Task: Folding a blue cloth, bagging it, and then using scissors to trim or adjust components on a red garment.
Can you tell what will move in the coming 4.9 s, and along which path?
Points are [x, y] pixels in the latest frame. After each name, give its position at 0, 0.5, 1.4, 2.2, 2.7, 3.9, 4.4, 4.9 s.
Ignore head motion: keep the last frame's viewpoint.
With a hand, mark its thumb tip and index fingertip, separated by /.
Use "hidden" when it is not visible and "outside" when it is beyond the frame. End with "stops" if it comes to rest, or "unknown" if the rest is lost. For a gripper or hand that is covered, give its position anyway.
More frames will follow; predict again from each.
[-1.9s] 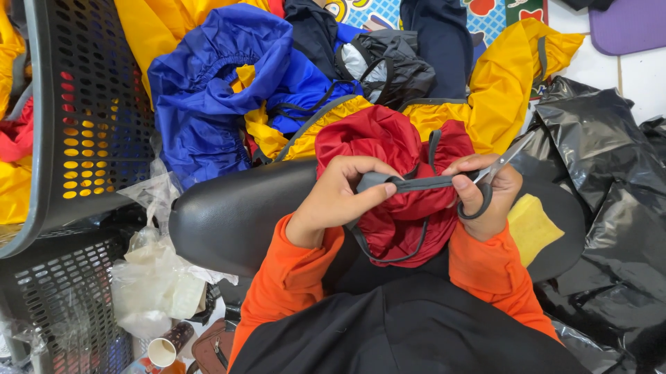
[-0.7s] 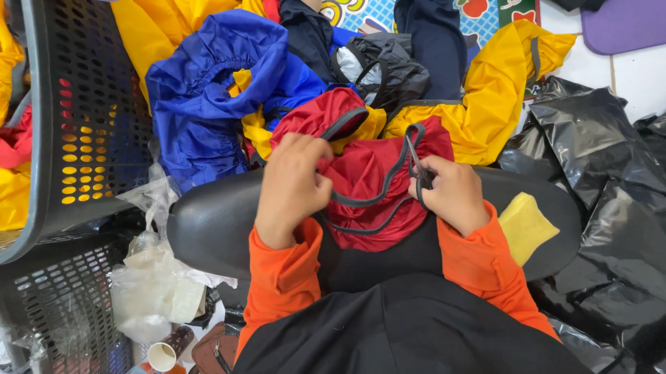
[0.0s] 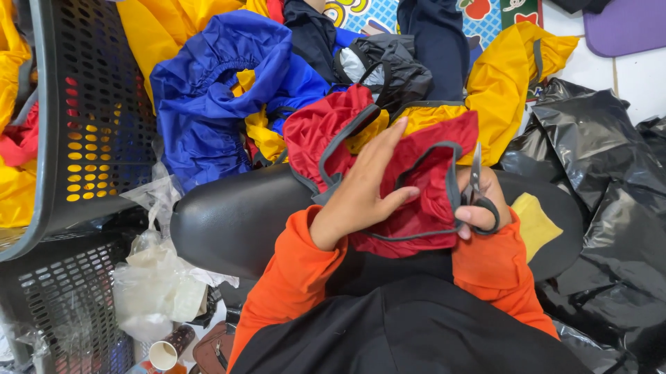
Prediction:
red garment with gray trim: [401, 171] [404, 190] [407, 178] [413, 172] [395, 159] [386, 145] [383, 141] [384, 155]
black-handled scissors: [476, 189] [510, 195] [524, 178] [544, 156] [540, 167] [428, 229] [421, 225] [479, 181]
left hand: [415, 190]/[406, 121] [409, 182]/[418, 167] [384, 190]/[394, 192] [368, 213]/[391, 191] [377, 191]/[390, 138] [389, 198]/[403, 150] [389, 195]/[397, 140] [396, 190]/[414, 181]
right hand: [458, 216]/[454, 207] [495, 226]/[501, 243] [517, 213]/[519, 224] [510, 148]/[501, 143] [532, 177]/[520, 156] [420, 265]/[406, 241] [412, 257]/[403, 234] [452, 194]/[463, 149]

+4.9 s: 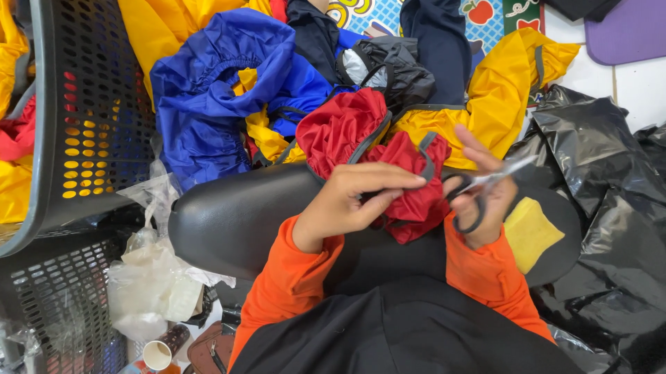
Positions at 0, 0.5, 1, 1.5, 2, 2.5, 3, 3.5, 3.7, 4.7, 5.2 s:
red garment with gray trim: [387, 156] [398, 163] [412, 153] [418, 141] stops
black-handled scissors: [481, 184] [527, 164] [548, 164] [421, 224] [420, 225] [429, 227] [431, 225] [427, 223] [428, 220] [409, 200] [410, 195]
left hand: [398, 191]/[418, 184] [361, 199]/[369, 174] [382, 204]/[390, 181] [390, 191]/[395, 170] [400, 209]/[409, 176] [401, 201]/[409, 176] [403, 210]/[416, 183] [401, 208]/[413, 179] [406, 209]/[416, 169] [399, 188]/[398, 156] [400, 184]/[397, 157]
right hand: [454, 196]/[465, 151] [500, 158]/[520, 154] [513, 146]/[577, 146] [394, 255]/[404, 227] [392, 237]/[409, 217] [442, 261]/[419, 248] [463, 249]/[424, 249] [450, 252]/[421, 244] [449, 244]/[421, 238] [390, 195]/[411, 191] [392, 191]/[412, 189]

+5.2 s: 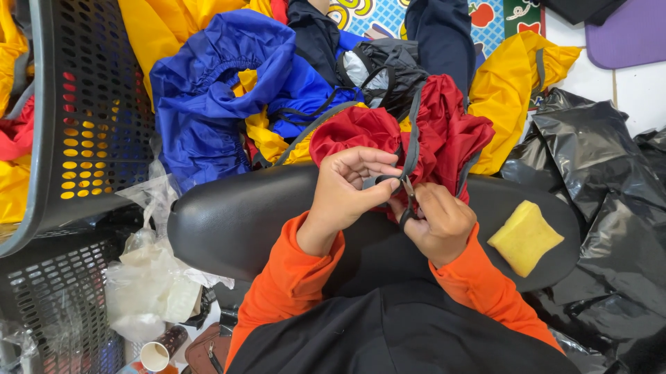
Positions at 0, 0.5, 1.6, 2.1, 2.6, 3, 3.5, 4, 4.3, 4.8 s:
red garment with gray trim: [416, 140] [415, 140] [412, 141] [389, 152] [393, 168] [411, 184] [429, 177] [404, 174] [401, 170] [414, 157]
black-handled scissors: [409, 195] [411, 195] [420, 209] [427, 211] [472, 201] [521, 198] [552, 166] [511, 169] [475, 185] [431, 202]
left hand: [398, 184]/[396, 157] [401, 184]/[396, 160] [399, 179]/[394, 154] [395, 233]/[408, 208] [393, 239]/[373, 228] [396, 197]/[389, 189] [360, 206]/[333, 188] [354, 153]/[362, 140] [342, 135]/[341, 128] [401, 179]/[399, 174]
right hand: [391, 191]/[411, 190] [406, 186]/[413, 189] [390, 216]/[407, 199] [390, 219]/[409, 200] [465, 215]/[456, 199] [552, 223]/[505, 208] [590, 174]/[552, 146] [529, 184]/[513, 149] [453, 209]/[476, 168] [405, 229]/[414, 186]

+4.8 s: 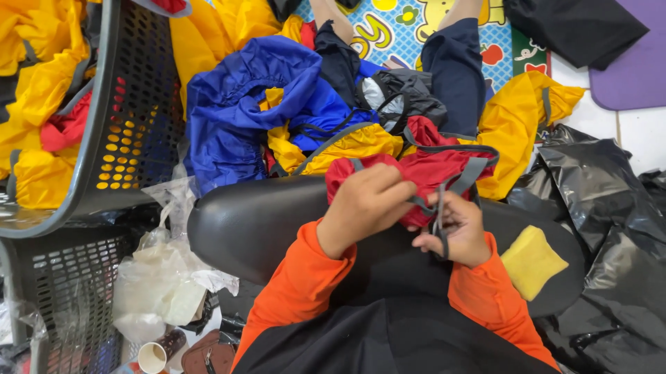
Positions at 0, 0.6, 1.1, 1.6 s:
red garment with gray trim: [427, 175] [424, 192] [421, 178] [393, 162]
black-handled scissors: [440, 220] [493, 195] [427, 237] [408, 204]
left hand: [415, 193]/[413, 188] [375, 198]/[381, 187] [373, 171]/[369, 165] [310, 152]/[311, 143]
right hand: [413, 244]/[424, 203] [510, 194]/[495, 157] [398, 254]/[421, 218] [396, 224]/[401, 190]

